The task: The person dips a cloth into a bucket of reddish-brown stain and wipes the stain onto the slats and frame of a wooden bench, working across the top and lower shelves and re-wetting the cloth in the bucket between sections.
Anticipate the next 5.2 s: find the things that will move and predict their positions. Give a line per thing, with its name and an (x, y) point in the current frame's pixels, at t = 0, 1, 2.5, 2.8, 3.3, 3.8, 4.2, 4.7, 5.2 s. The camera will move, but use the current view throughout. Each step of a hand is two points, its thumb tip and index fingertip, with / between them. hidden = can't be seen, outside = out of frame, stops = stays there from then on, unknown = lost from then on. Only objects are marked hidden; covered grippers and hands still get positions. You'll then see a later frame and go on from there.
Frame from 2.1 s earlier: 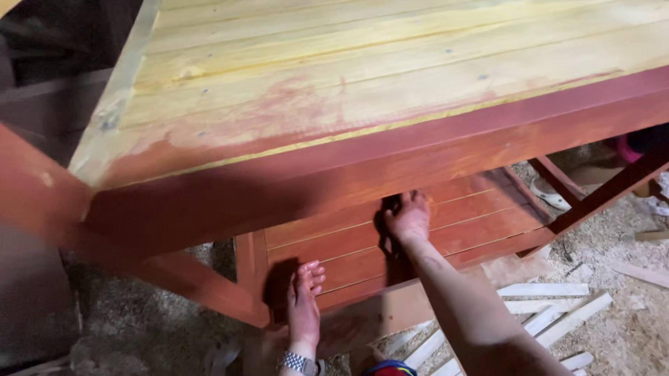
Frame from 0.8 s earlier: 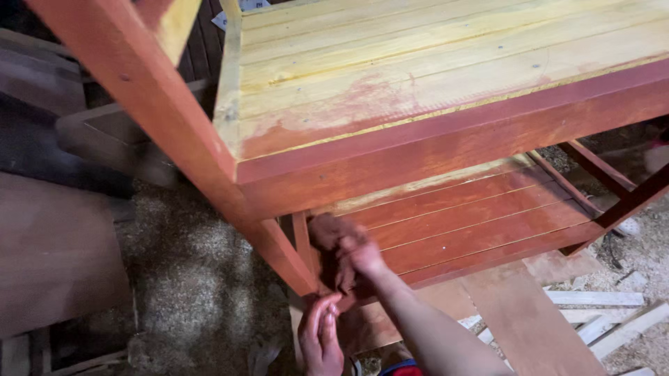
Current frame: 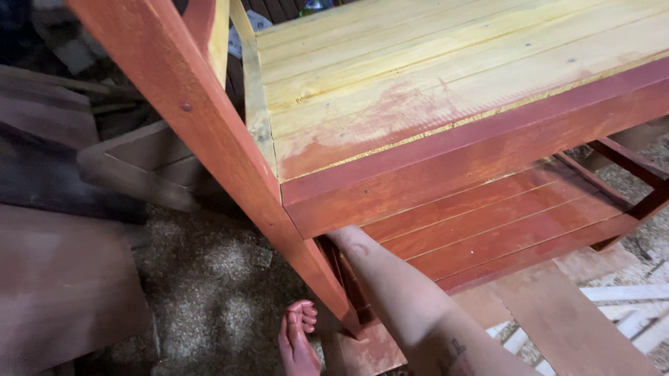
reddish-brown stained cloth: hidden (323, 237) (324, 234) (294, 231) (329, 282) (327, 257) (347, 284) (264, 193) (618, 82)
left hand: (290, 313)/(308, 303) (272, 286)/(296, 274) (300, 260)/(312, 245) (272, 227)/(283, 222) (293, 271)/(294, 261) (316, 267)/(300, 244) (331, 278)/(321, 263) (222, 237)/(217, 205) (315, 238)/(317, 221)
right hand: (303, 197)/(303, 188) (303, 260)/(336, 221) (349, 253)/(311, 238) (304, 257)/(279, 235) (333, 290)/(305, 277) (343, 281)/(323, 265) (361, 292)/(344, 280) (262, 218)/(238, 203) (587, 83)/(642, 61)

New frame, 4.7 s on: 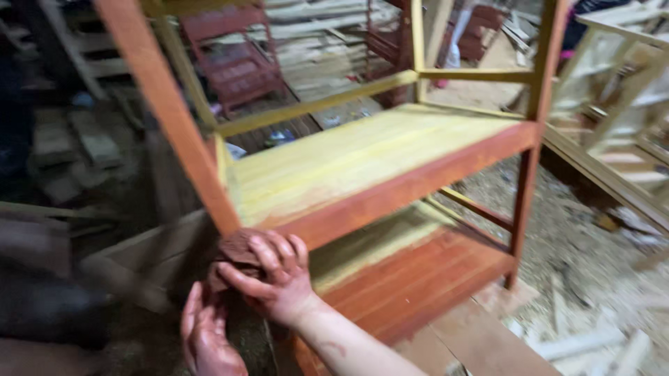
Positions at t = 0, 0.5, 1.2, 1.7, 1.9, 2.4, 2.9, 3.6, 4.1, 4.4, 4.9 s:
reddish-brown stained cloth: (240, 261) (456, 172) (376, 225) (412, 208) (363, 229) (502, 168) (510, 171) (442, 208) (484, 225) (529, 148) (496, 172)
left hand: (205, 308)/(202, 284) (280, 296)/(281, 283) (284, 287)/(285, 275) (310, 276)/(315, 267) (307, 271)/(312, 264) (337, 262)/(341, 253) (371, 245)/(382, 240) (381, 247)/(371, 237) (464, 214)/(468, 202) (432, 231)/(437, 222) (394, 254)/(405, 252)
right hand: (239, 282)/(223, 267) (441, 173)/(463, 160) (375, 224)/(379, 206) (448, 198)/(419, 202) (358, 246)/(360, 238) (497, 159)/(524, 156) (533, 138)/(565, 127) (440, 215)/(461, 203) (479, 230)/(497, 205) (521, 154)/(562, 138) (483, 177)/(514, 163)

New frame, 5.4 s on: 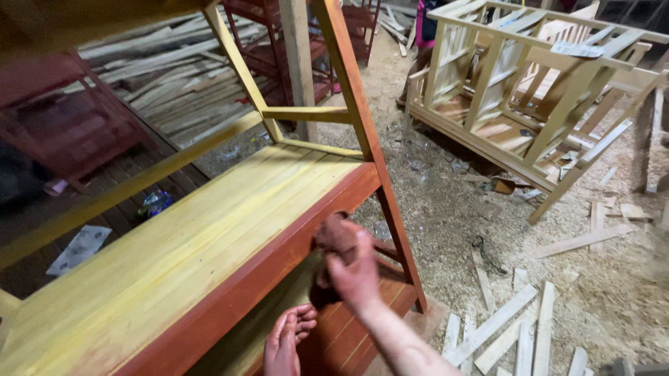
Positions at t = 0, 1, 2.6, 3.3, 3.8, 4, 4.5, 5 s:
reddish-brown stained cloth: (333, 249) (270, 330) (312, 226) outside outside outside outside outside
left hand: (289, 315)/(305, 305) (254, 341)/(272, 324) outside outside outside outside outside/(389, 360) outside
right hand: (332, 257)/(345, 225) (276, 342)/(282, 295) (312, 232)/(325, 204) outside outside outside outside/(422, 370) outside

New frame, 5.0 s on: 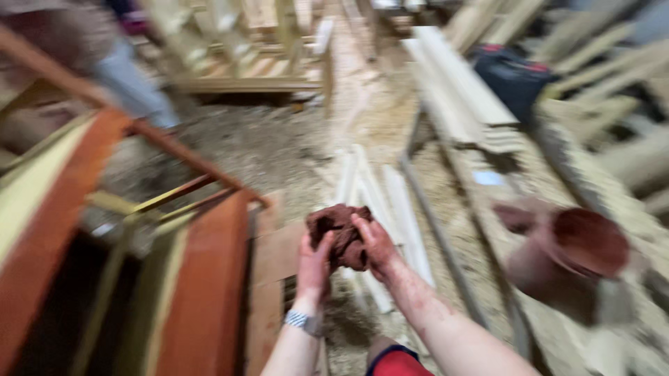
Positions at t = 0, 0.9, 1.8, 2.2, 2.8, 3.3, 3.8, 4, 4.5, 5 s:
reddish-brown stained cloth: (340, 234) (456, 233) (506, 207) (571, 195) (624, 224) (515, 220) (511, 229) stops
clear plastic bag with reddish pigment: (516, 215) (520, 206) (540, 190) (604, 183) outside (640, 250) (604, 254) (601, 249) (600, 240) (587, 241)
left hand: (330, 232)/(326, 219) (451, 216)/(466, 216) (507, 189)/(513, 185) (574, 175)/(587, 178) (620, 200)/(657, 207) (504, 199)/(533, 203) (500, 206)/(524, 211) (509, 204)/(529, 212) stops
right hand: (355, 216)/(342, 212) (513, 214)/(512, 213) (552, 190)/(545, 186) (613, 182)/(609, 194) (655, 233)/(607, 214) outside (612, 253)/(635, 251) (596, 254)/(621, 248) (596, 244)/(620, 239) (582, 246)/(608, 239)

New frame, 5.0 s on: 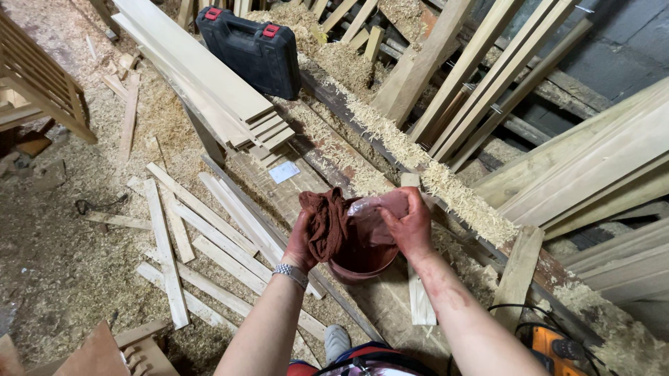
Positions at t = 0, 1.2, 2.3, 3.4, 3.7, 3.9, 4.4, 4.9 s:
reddish-brown stained cloth: (324, 222) (325, 222) (361, 227) (348, 215) (347, 215) (346, 216) (340, 217) (319, 229)
clear plastic bag with reddish pigment: (378, 212) (378, 206) (405, 203) (396, 223) (405, 238) (405, 238) (408, 219) (344, 172)
left hand: (309, 204)/(332, 196) (312, 203)/(332, 196) (361, 206)/(381, 215) (334, 189)/(350, 190) (333, 192)/(355, 194) (333, 192)/(352, 193) (329, 193)/(353, 194) (298, 215)/(322, 200)
right hand: (380, 209)/(394, 195) (383, 193)/(394, 192) (413, 187)/(407, 192) (391, 231)/(392, 223) (396, 223)/(395, 219) (394, 219)/(395, 216) (408, 197)/(408, 198) (362, 160)/(359, 160)

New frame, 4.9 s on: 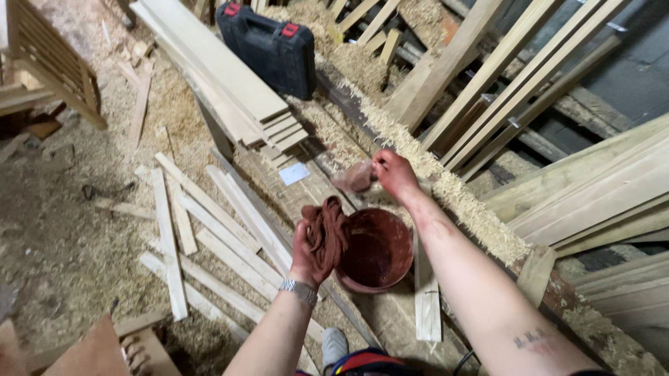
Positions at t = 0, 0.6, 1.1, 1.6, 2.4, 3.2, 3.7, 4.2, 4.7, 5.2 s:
reddish-brown stained cloth: (326, 234) (339, 226) (338, 232) (340, 238) (337, 243) (362, 231) (371, 254) (370, 265) (371, 258) (367, 268)
clear plastic bag with reddish pigment: (355, 178) (335, 186) stops
left hand: (306, 218)/(331, 204) (324, 206)/(345, 199) (322, 213)/(346, 206) (321, 217)/(346, 208) (322, 228)/(339, 220) (355, 212)/(353, 198) (360, 231)/(355, 215) (357, 244)/(358, 230) stops
right hand: (374, 166)/(371, 166) (356, 249)/(361, 254) (348, 269)/(349, 271) (355, 270)/(352, 267) (369, 278)/(361, 269) (383, 232)/(374, 218) (380, 263)/(376, 250) (368, 277)/(367, 274) (379, 261)/(382, 256) (354, 269)/(361, 267)

